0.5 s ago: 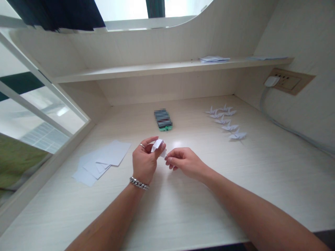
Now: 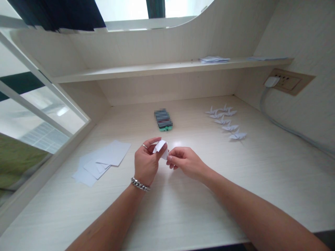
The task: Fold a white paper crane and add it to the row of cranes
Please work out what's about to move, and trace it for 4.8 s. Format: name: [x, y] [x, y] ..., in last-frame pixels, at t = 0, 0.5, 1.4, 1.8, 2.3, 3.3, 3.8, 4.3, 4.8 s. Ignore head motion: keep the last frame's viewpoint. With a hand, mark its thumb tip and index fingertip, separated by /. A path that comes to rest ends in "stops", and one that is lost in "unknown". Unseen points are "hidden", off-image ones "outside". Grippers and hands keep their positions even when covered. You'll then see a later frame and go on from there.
partly folded white origami paper: [161, 149] [166, 150] [169, 151] [170, 151] [168, 150] [169, 151] [169, 151] [171, 148] [175, 150]
left hand: [168, 147]/[160, 139] [171, 150]/[168, 139] [173, 152]/[171, 140] [173, 153]/[172, 141] [172, 153]/[172, 143] [173, 153]/[172, 146] [171, 147]/[171, 150] [167, 145]/[169, 146] [173, 149]/[173, 148]
right hand: [167, 158]/[168, 163] [172, 148]/[172, 144] [174, 150]/[173, 145] [174, 149]/[173, 146] [174, 150]/[173, 145] [173, 150]/[172, 146] [172, 148]/[171, 149] [173, 145]/[174, 148] [172, 149]/[177, 151]

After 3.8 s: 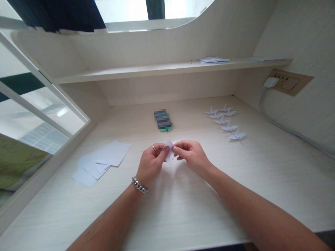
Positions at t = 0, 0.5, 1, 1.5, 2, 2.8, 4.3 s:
left hand: [170, 148]/[170, 150] [166, 145]/[169, 146] [173, 149]/[173, 148] [172, 149]/[172, 149] [174, 150]/[172, 151] [176, 155]/[173, 157] [175, 153]/[173, 156]

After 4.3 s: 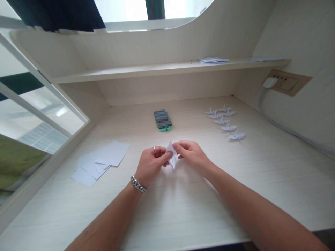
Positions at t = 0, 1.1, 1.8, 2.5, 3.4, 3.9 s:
partly folded white origami paper: [172, 155] [172, 149] [174, 147] [175, 146] [174, 147] [173, 148]
left hand: [175, 153]/[173, 156] [174, 152]/[170, 147] [179, 155]/[173, 147] [181, 157]/[179, 164] [177, 156]/[177, 163] [178, 155]/[177, 164]
right hand: [172, 145]/[170, 153] [171, 148]/[171, 150] [173, 145]/[173, 147] [173, 144]/[174, 146] [173, 145]/[173, 146] [171, 148]/[173, 151]

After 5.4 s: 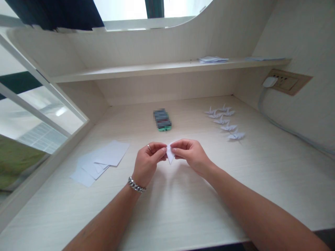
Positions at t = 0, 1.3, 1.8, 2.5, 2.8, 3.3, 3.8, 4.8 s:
left hand: [168, 150]/[166, 148] [168, 151]/[168, 151] [169, 151]/[168, 152] [168, 150]/[167, 151] [168, 150]/[168, 152] [168, 152]/[165, 155] [164, 149]/[163, 150] [169, 151]/[170, 152]
right hand: [170, 150]/[170, 147] [168, 151]/[169, 151] stops

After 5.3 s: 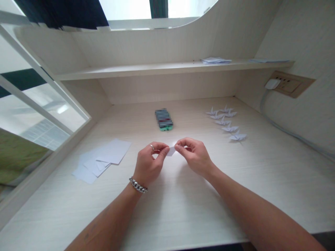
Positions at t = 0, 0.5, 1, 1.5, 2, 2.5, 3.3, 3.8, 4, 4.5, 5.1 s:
left hand: [168, 149]/[168, 149] [168, 152]/[168, 154] [170, 150]/[169, 149] [170, 151]/[169, 150] [166, 148]/[165, 150] [167, 148]/[165, 149] [174, 153]/[171, 158] [178, 158]/[171, 165] [173, 149]/[171, 152] [171, 148]/[168, 153] [165, 142]/[164, 147]
right hand: [175, 147]/[175, 150] [173, 153]/[171, 155] [174, 151]/[172, 153] [172, 152]/[171, 154] [174, 149]/[173, 151] [176, 147]/[176, 151] [173, 151]/[174, 153] [174, 148]/[174, 152] [172, 148]/[172, 154] [172, 153]/[175, 159] [172, 151]/[174, 156]

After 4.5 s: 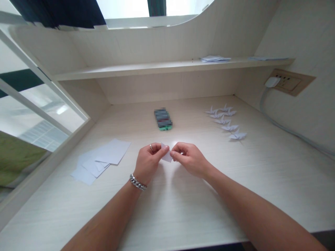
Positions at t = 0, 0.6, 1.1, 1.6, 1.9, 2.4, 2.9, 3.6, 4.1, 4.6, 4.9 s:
partly folded white origami paper: [167, 153] [168, 151] [167, 146] [168, 145] [172, 146] [171, 146] [170, 147] [170, 151] [173, 155] stops
left hand: [170, 148]/[167, 153] [164, 142]/[163, 146] [170, 147]/[168, 148] [172, 148]/[173, 148] [172, 149]/[171, 149] [170, 148]/[168, 150] [169, 147]/[167, 148] [170, 148]/[166, 148] [173, 152]/[171, 152] [173, 152]/[169, 150] [172, 152]/[168, 149]
right hand: [171, 153]/[174, 159] [172, 151]/[173, 156] [174, 148]/[170, 144] [172, 149]/[170, 148] [172, 147]/[173, 145] [167, 156]/[171, 150] [169, 155]/[170, 149] [169, 150]/[170, 151] [170, 149]/[172, 148] [170, 149]/[174, 146] [170, 149]/[174, 145]

